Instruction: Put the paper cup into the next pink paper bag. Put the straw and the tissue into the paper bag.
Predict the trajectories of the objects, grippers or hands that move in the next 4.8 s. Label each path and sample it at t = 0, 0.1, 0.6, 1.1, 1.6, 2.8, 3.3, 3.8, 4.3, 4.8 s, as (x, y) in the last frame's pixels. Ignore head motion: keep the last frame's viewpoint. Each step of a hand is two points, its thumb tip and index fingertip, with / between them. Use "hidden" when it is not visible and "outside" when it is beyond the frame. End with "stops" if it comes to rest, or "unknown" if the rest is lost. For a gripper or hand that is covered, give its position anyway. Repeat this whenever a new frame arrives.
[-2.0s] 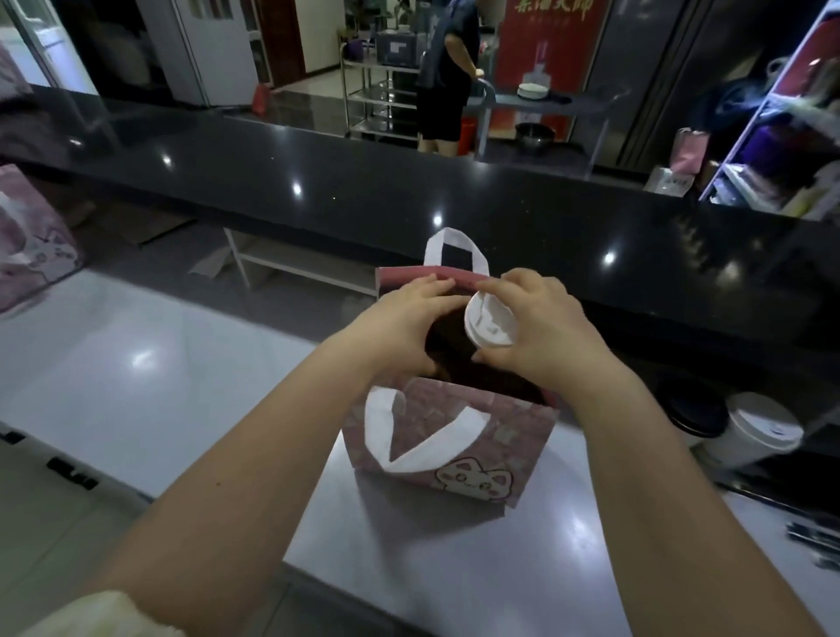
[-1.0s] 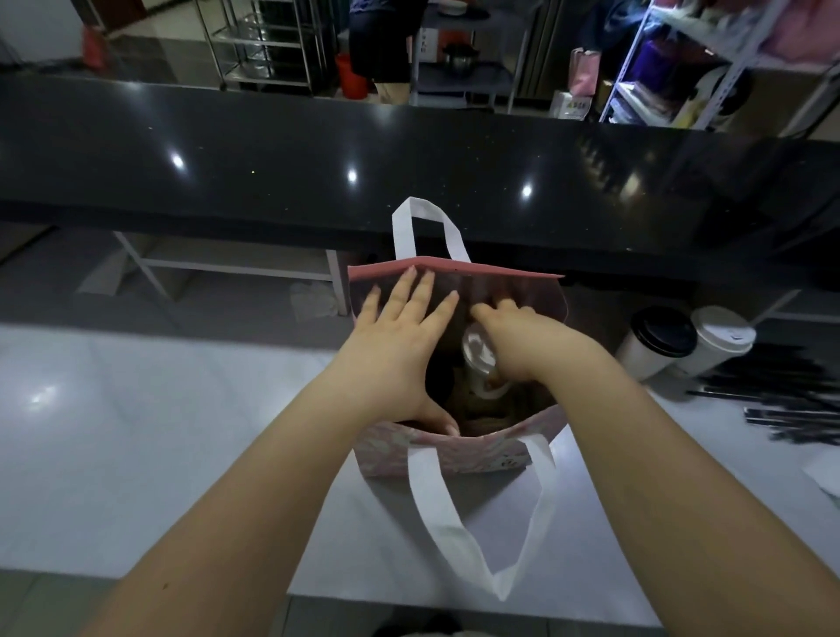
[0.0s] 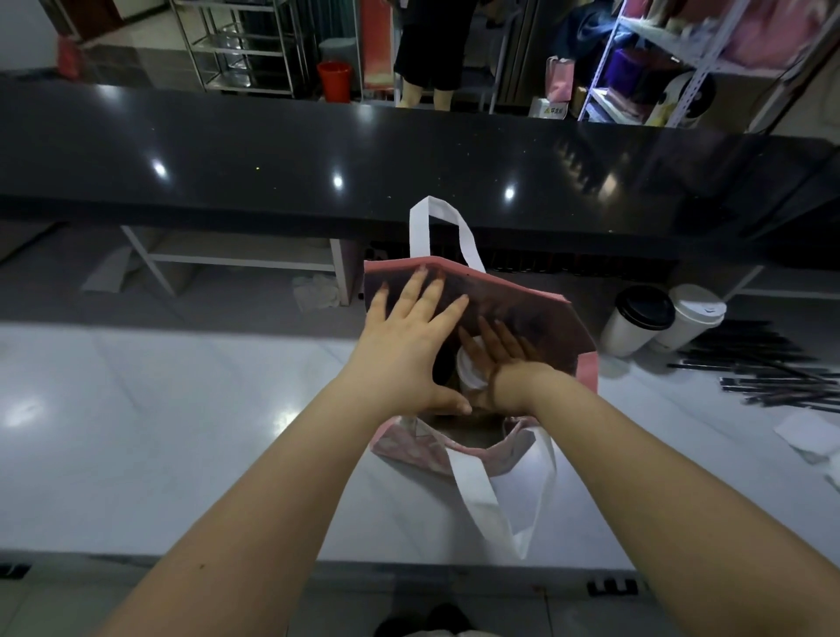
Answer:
pink cat-print bag with white handles: (470, 401) (473, 400) (437, 354) stops
bunch of wrapped black straws: hidden hidden hidden hidden hidden (775, 368) (770, 367) (782, 359) (747, 438) outside
left hand: (470, 398)/(465, 286) (472, 382)/(465, 284) (546, 329)/(553, 294) outside outside (759, 372)/(749, 356) (766, 376)/(754, 359) (774, 401)/(757, 384) (730, 497)/(698, 481) outside
right hand: (457, 398)/(460, 325) (463, 400)/(459, 319) (577, 344)/(579, 315) outside outside (799, 375)/(784, 357) (781, 360)/(771, 359) (804, 369)/(793, 366) (757, 448)/(768, 445) outside

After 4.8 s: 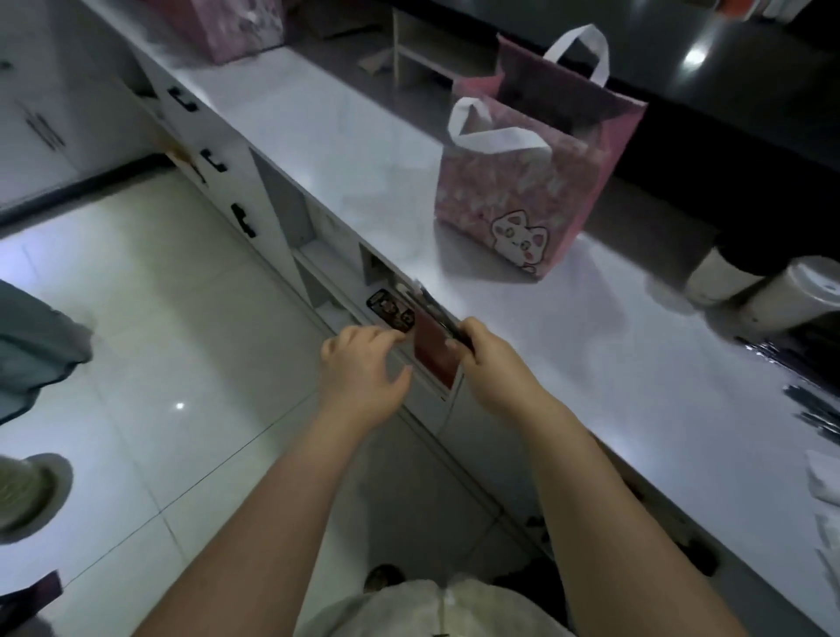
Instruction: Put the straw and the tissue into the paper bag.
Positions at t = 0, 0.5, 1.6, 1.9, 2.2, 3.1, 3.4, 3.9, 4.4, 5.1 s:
pink cat-print bag with white handles: (532, 177) (532, 177) (532, 189) (526, 204) (531, 193) stops
bunch of wrapped black straws: (446, 320) (398, 187) outside outside (549, 68) hidden hidden hidden hidden hidden
left hand: (410, 363)/(403, 336) (361, 234)/(358, 209) (540, 79)/(571, 41) (525, 113)/(566, 43) (508, 97)/(545, 33) (581, 74)/(607, 66) (701, 174)/(738, 161) (743, 516)/(784, 515) (780, 488)/(798, 485) outside
right hand: (446, 339)/(452, 348) (398, 202)/(405, 213) outside outside (551, 89)/(546, 82) (612, 108)/(614, 90) (715, 220)/(728, 194) (790, 594)/(800, 565) (837, 566)/outside outside

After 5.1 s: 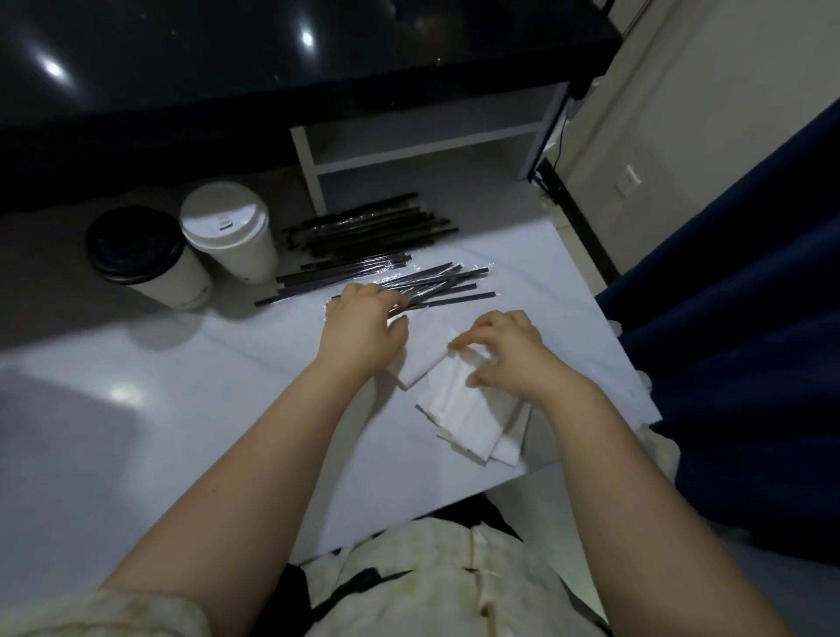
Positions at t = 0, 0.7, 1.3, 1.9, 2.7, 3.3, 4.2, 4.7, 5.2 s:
folded white tissues: (462, 391) (476, 381) (482, 386) (221, 541) hidden hidden hidden outside outside
left hand: (402, 316)/(404, 301) (418, 379)/(411, 365) (393, 421)/(378, 398) (187, 634)/(148, 615) outside unknown
right hand: (464, 379)/(447, 344) (490, 369)/(489, 368) (491, 378)/(494, 371) (247, 506)/(236, 506) unknown

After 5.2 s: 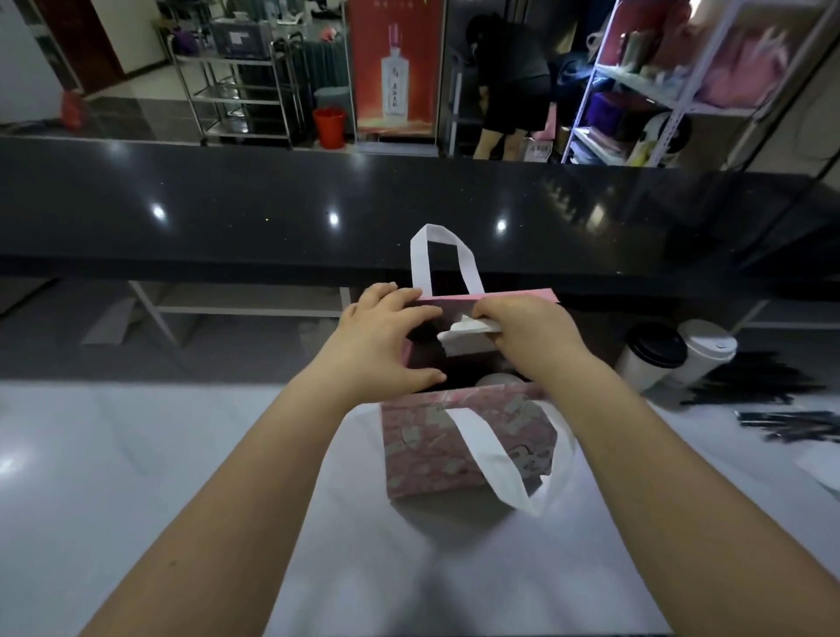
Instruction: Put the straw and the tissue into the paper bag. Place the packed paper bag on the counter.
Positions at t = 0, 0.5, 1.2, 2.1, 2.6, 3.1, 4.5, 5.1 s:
left hand: (443, 370)/(440, 300) (447, 360)/(441, 294) (431, 414)/(415, 369) (404, 377)/(399, 370) (387, 360)/(375, 352) (416, 364)/(402, 361) (410, 360)/(400, 344) (423, 359)/(409, 347)
right hand: (498, 327)/(476, 317) (521, 323)/(500, 308) (565, 396)/(551, 362) (527, 357)/(537, 356) (527, 340)/(542, 339) (522, 342)/(529, 346) (512, 350)/(519, 338) (509, 352)/(502, 336)

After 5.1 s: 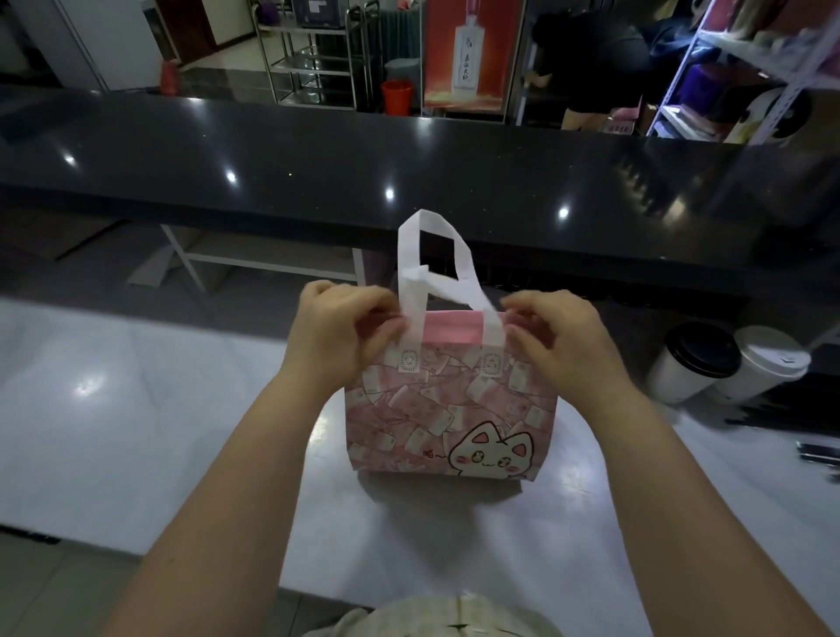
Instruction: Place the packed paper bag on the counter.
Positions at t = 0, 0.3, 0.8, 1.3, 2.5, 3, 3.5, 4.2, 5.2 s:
pink cat-print bag with white handles: (449, 394) (452, 396) (447, 405) (443, 395) (157, 475) outside outside outside outside
left hand: (408, 325)/(396, 311) (442, 325)/(457, 316) (413, 335)/(411, 330) (329, 334)/(360, 314) (89, 602)/(63, 579) outside unknown
right hand: (504, 329)/(499, 311) (477, 330)/(470, 328) (507, 330)/(494, 334) (542, 330)/(518, 328) (290, 449)/(278, 424) outside outside outside outside

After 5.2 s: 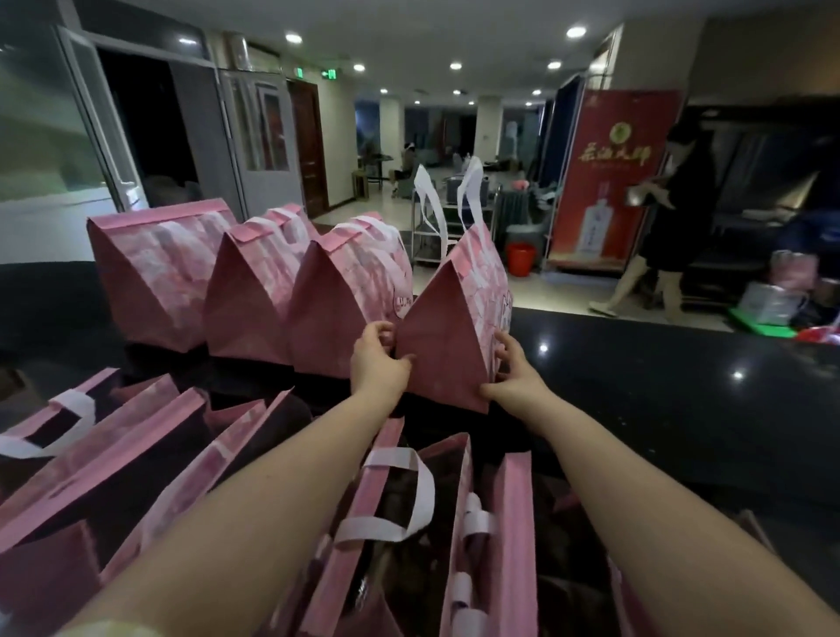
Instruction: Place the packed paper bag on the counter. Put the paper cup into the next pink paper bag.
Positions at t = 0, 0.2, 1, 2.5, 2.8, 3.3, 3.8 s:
pink cat-print bag with white handles: (455, 326) (438, 311) (446, 306) (446, 306) hidden hidden hidden
pink cat-print bag with white handles: (591, 558) (591, 558) (591, 558) outside outside hidden hidden
left hand: (414, 353)/(397, 333) (395, 344)/(391, 335) (559, 433)/(556, 405) outside outside unknown
right hand: (476, 388)/(492, 330) (467, 376)/(473, 336) (608, 444)/(590, 426) outside unknown

